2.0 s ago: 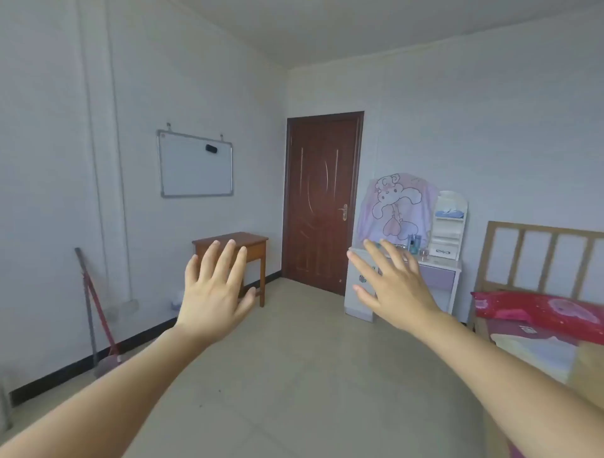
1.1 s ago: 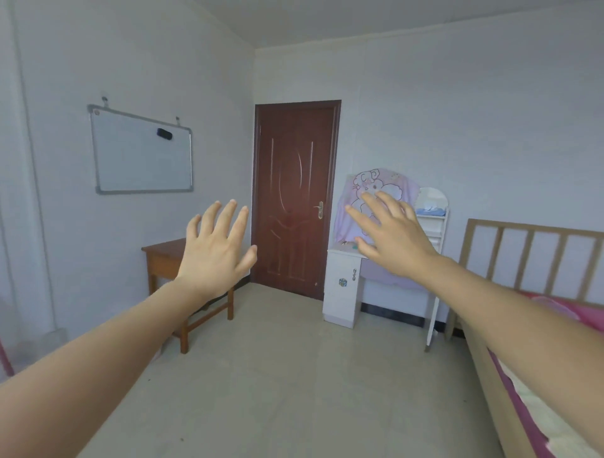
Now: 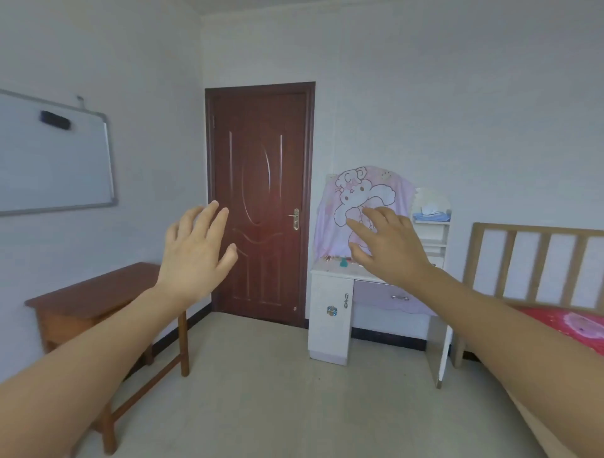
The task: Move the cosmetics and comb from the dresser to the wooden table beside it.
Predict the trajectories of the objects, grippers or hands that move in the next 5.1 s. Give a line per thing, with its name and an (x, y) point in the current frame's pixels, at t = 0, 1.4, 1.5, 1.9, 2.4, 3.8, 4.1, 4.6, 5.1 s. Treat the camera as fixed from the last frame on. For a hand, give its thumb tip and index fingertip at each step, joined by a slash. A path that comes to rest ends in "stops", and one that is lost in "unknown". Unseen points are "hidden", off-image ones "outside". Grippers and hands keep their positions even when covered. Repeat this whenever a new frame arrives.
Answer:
left hand: (234, 242)/(219, 219) (312, 222)/(305, 216) (318, 228)/(311, 223) (333, 227)/(328, 223) (323, 227)/(318, 224) (329, 253)/(326, 258) (329, 256)/(325, 254) (325, 267)/(324, 263) (324, 267)/(324, 263)
right hand: (354, 244)/(355, 233) (355, 230)/(355, 226) (355, 235)/(356, 232) (364, 233)/(366, 233) (349, 233)/(350, 235) (338, 253)/(339, 255) (334, 256)/(335, 256) stops

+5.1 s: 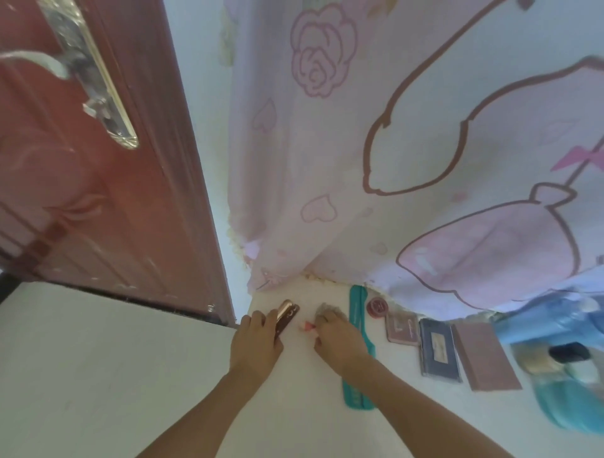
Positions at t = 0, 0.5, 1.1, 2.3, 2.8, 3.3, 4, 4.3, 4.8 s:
bunch of slim makeup pencils: (282, 319) (285, 315) (263, 310) hidden hidden hidden hidden hidden hidden
pink cosmetic tube: (309, 327) (332, 323) (316, 310) hidden hidden hidden hidden hidden hidden
left hand: (271, 377)/(273, 339) (273, 323)/(276, 297) (261, 338)/(261, 309) unknown
right hand: (322, 330)/(316, 314) (339, 331)/(337, 324) (326, 318)/(320, 306) unknown

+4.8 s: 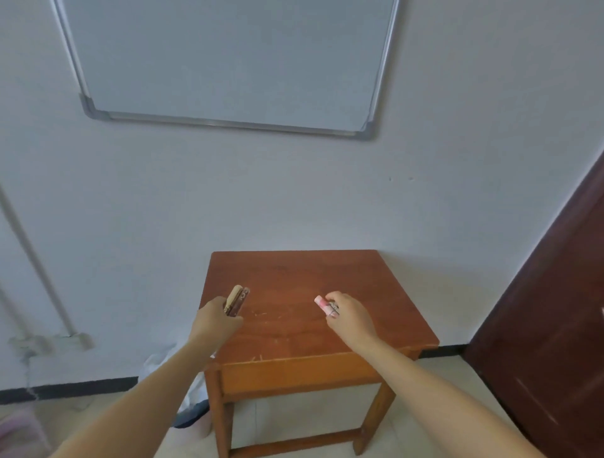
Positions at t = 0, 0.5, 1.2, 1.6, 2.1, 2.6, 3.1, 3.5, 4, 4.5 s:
bunch of slim makeup pencils: (235, 301) (231, 281) (227, 263) (230, 258) (227, 262) stops
pink cosmetic tube: (325, 306) (295, 281) (265, 266) (258, 260) (246, 250) (239, 252) (237, 255) (231, 256) stops
left hand: (237, 318)/(232, 310) (236, 289)/(231, 286) (228, 268)/(224, 265) (232, 260)/(227, 258) (226, 258)/(223, 258) (223, 261)/(221, 264) (220, 262)/(219, 266) (226, 258)/(221, 256) (225, 249)/(215, 248) (240, 244)/(230, 242)
right hand: (330, 312)/(325, 300) (300, 282)/(295, 277) (264, 266)/(262, 261) (259, 259)/(256, 255) (245, 250)/(247, 250) (238, 250)/(239, 246) (238, 247)/(235, 246) (239, 254)/(233, 242) (245, 253)/(240, 237) (272, 249)/(269, 232)

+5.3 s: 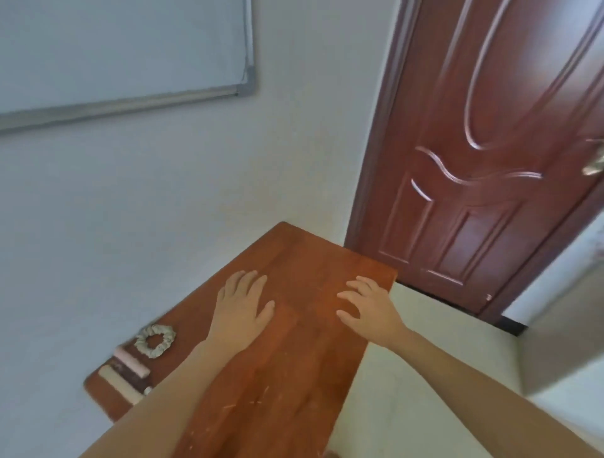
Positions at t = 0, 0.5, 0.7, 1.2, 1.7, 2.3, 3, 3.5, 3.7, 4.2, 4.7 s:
left hand: (272, 298)/(264, 273) outside/(592, 379) outside unknown
right hand: (333, 306)/(333, 289) outside outside unknown

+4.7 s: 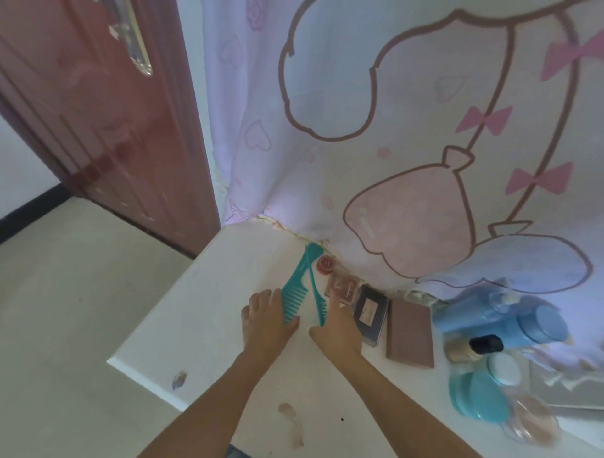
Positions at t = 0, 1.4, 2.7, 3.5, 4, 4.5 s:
teal wide-tooth comb: (297, 285) outside hidden hidden hidden outside
teal tail comb: (318, 297) outside hidden hidden outside outside
left hand: (296, 311)/(277, 287) outside unknown
right hand: (314, 327)/(331, 283) outside unknown

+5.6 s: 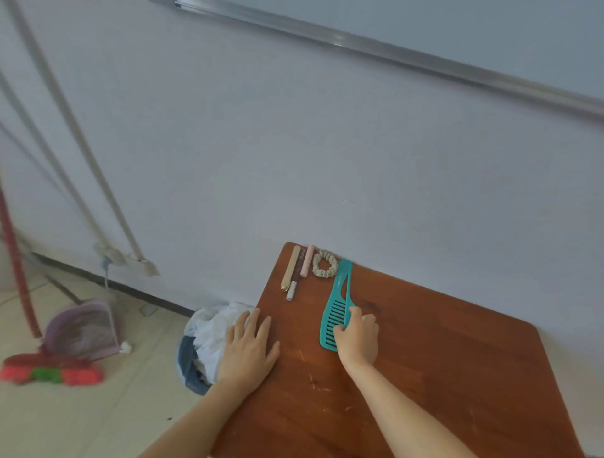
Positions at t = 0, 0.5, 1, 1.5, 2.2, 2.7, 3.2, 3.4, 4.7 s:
teal tail comb: (349, 303) (346, 319) (346, 319) hidden hidden hidden hidden hidden hidden
left hand: (277, 348)/(266, 342) (335, 332)/(324, 320) outside unknown
right hand: (340, 321)/(352, 304) (405, 361)/(415, 345) outside unknown

